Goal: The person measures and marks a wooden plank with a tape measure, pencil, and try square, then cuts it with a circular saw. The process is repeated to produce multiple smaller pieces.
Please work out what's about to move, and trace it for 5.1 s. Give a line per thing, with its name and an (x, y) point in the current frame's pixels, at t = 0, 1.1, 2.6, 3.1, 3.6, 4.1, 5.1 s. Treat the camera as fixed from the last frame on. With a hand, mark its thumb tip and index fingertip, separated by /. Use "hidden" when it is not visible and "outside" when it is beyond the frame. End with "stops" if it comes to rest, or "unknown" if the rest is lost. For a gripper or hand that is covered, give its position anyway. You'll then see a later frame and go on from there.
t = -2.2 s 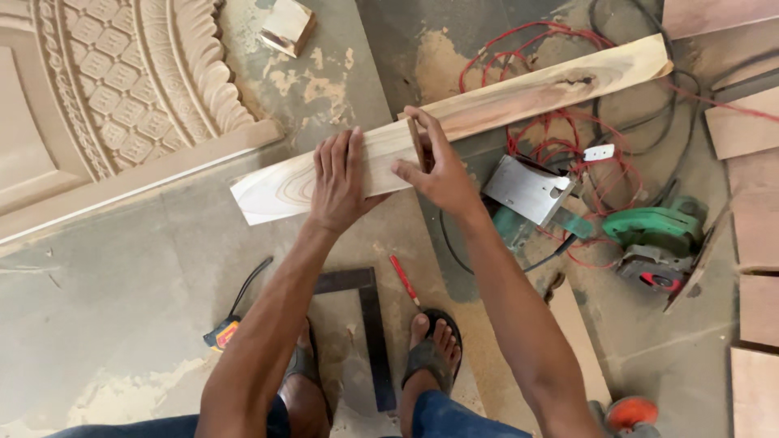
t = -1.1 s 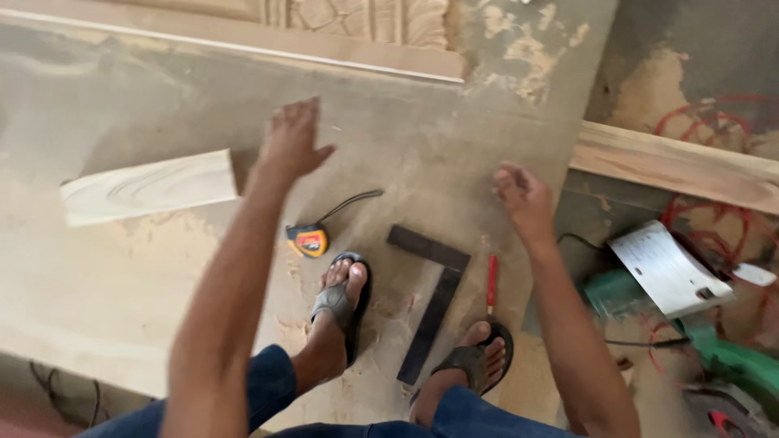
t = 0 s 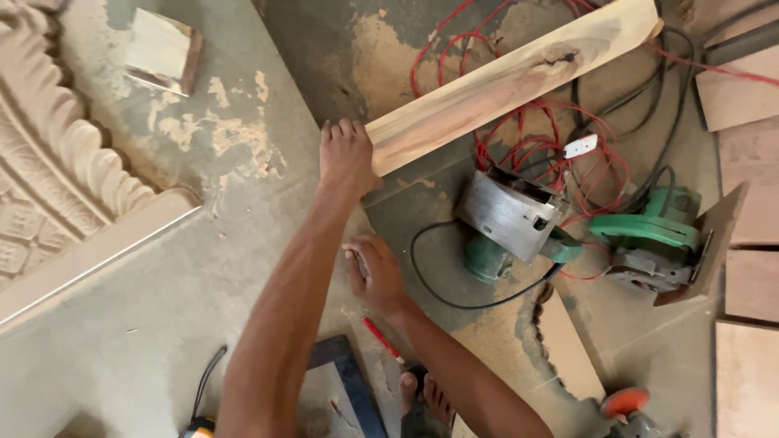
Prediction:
long wooden plank with a dark knot: (505, 85) (369, 110) (342, 130) (354, 114) (261, 237) (254, 234) (244, 265)
red pencil: (383, 339) (383, 339) (383, 339) (383, 339) (383, 339) (383, 339) (245, 264)
left hand: (375, 183)/(354, 130) (283, 325)/(190, 288) (223, 300)/(241, 288) (276, 290)/(262, 259) (114, 414)/(128, 395) (80, 377)/(82, 370) outside
right hand: (352, 253)/(350, 247) (313, 208)/(309, 187) (359, 168)/(331, 165) (359, 166)/(333, 159) (346, 187)/(334, 189) (331, 269)/(339, 264) (263, 304)/(217, 252)

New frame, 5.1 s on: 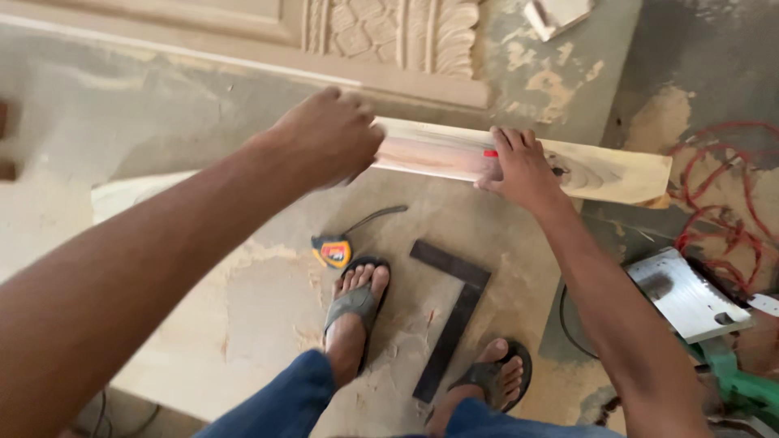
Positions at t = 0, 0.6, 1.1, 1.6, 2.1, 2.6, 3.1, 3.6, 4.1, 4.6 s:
long wooden plank with a dark knot: (481, 156) (392, 136) stops
yellow and black tape measure: (332, 251) (339, 253) (384, 192) (525, 167) (528, 169) (485, 166) (510, 164) (495, 167) (516, 167) (517, 169)
red pencil: (492, 153) (459, 188) (397, 180) (574, 146) (565, 139) (519, 128) (539, 114) (453, 143) (469, 152) (466, 153)
left hand: (366, 160)/(356, 144) (343, 274)/(345, 235) (363, 191)/(367, 194) (302, 138)/(291, 141) (425, 193)/(431, 129) (409, 189)/(412, 146) (418, 186)/(422, 149) (414, 181)/(422, 151) (407, 180)/(421, 152) (414, 187)/(423, 152)
right hand: (478, 187)/(496, 129) (450, 197)/(436, 177) (380, 189)/(392, 176) (526, 165)/(566, 153) (520, 165)/(555, 151) (481, 160)/(511, 144) (502, 160)/(524, 122) (446, 138)/(448, 135) (458, 146)/(454, 148) (450, 152)/(450, 153)

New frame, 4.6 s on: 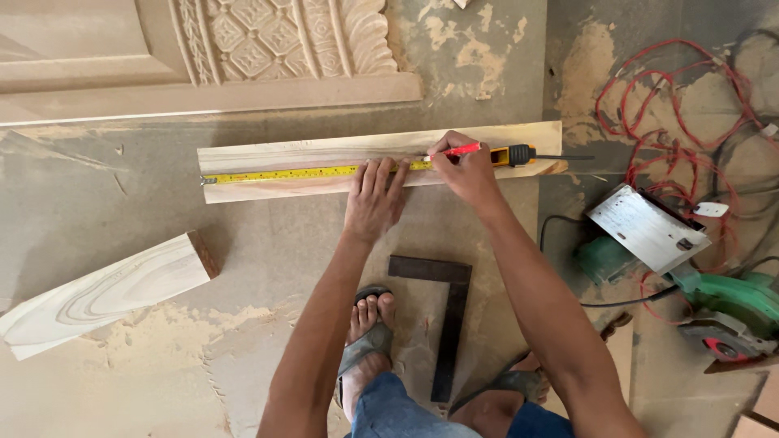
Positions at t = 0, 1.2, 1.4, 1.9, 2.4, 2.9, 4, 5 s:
yellow and black tape measure: (511, 156) (510, 157) (510, 156) (510, 156) (509, 156) (510, 157) (480, 176) (485, 243)
red pencil: (456, 152) (456, 154) (456, 153) (457, 153) (458, 154) (459, 151) (499, 168) (485, 153)
black try square: (455, 302) (455, 302) (455, 302) (455, 302) (455, 302) (455, 302) (454, 302) (408, 159)
left hand: (401, 195)/(404, 159) (405, 192)/(404, 159) (403, 192)/(404, 159) (402, 193)/(404, 158) (403, 193)/(403, 159) (403, 192)/(404, 159) (421, 280)/(424, 253) (375, 131)/(369, 97)
right hand: (436, 154)/(436, 154) (435, 154)/(438, 156) (434, 153)/(439, 156) (435, 152)/(439, 156) (435, 151)/(437, 153) (439, 151)/(437, 149) (470, 171)/(477, 160) (479, 139)/(479, 124)

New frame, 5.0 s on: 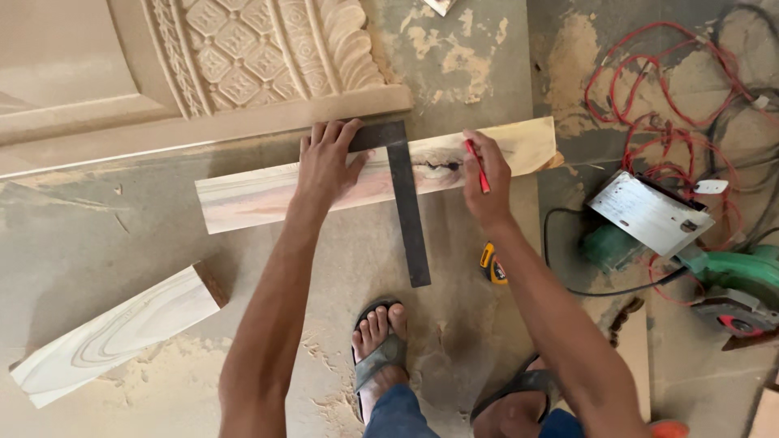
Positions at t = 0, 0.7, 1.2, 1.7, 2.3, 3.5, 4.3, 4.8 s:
red pencil: (478, 167) (471, 170) (447, 172) (434, 164) (439, 173) (450, 226) (490, 307) (490, 307)
black try square: (403, 176) (406, 175) (405, 175) (403, 175) (405, 176) (406, 171) (426, 257) (422, 271)
left hand: (367, 155)/(356, 123) (366, 149)/(356, 121) (366, 149)/(350, 121) (367, 151)/(351, 122) (368, 151)/(355, 119) (370, 146)/(357, 113) (395, 256)/(373, 237) (384, 269)/(363, 248)
right hand: (470, 153)/(468, 138) (458, 164)/(458, 155) (441, 171)/(435, 159) (431, 165)/(421, 143) (429, 172)/(424, 159) (442, 217)/(433, 204) (464, 254)/(486, 266) (463, 254)/(466, 232)

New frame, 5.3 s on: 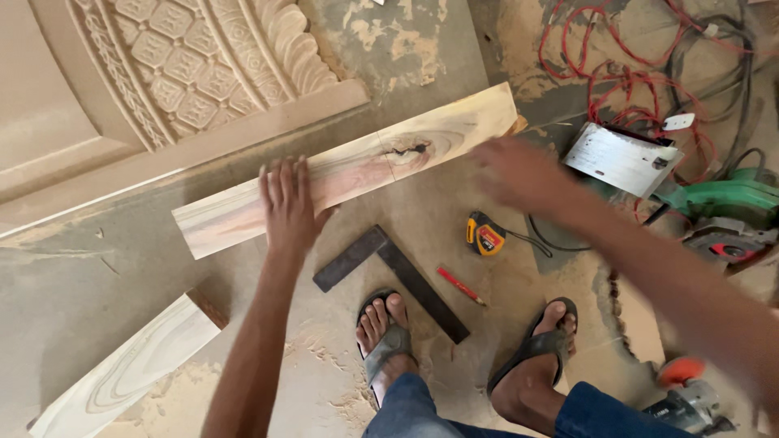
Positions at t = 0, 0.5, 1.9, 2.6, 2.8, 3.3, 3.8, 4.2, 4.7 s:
long wooden plank with a dark knot: (348, 170) (400, 109) (451, 127) (464, 99) (459, 104) (455, 97) stops
green circular saw with silver base plate: (617, 169) (617, 169) outside (610, 122) (601, 120) (593, 110) (589, 110) (592, 99) (591, 101)
left hand: (340, 213)/(305, 160) (381, 124)/(356, 105) (458, 160)/(450, 84) (448, 122)/(453, 73) (446, 119)/(449, 74) (440, 110)/(441, 73) (445, 105)/(440, 74) stops
right hand: (479, 188)/(475, 163) (649, 186)/(655, 164) outside (632, 78)/(624, 90) (615, 68)/(609, 83) (603, 58)/(596, 71) (599, 51)/(594, 67) stops

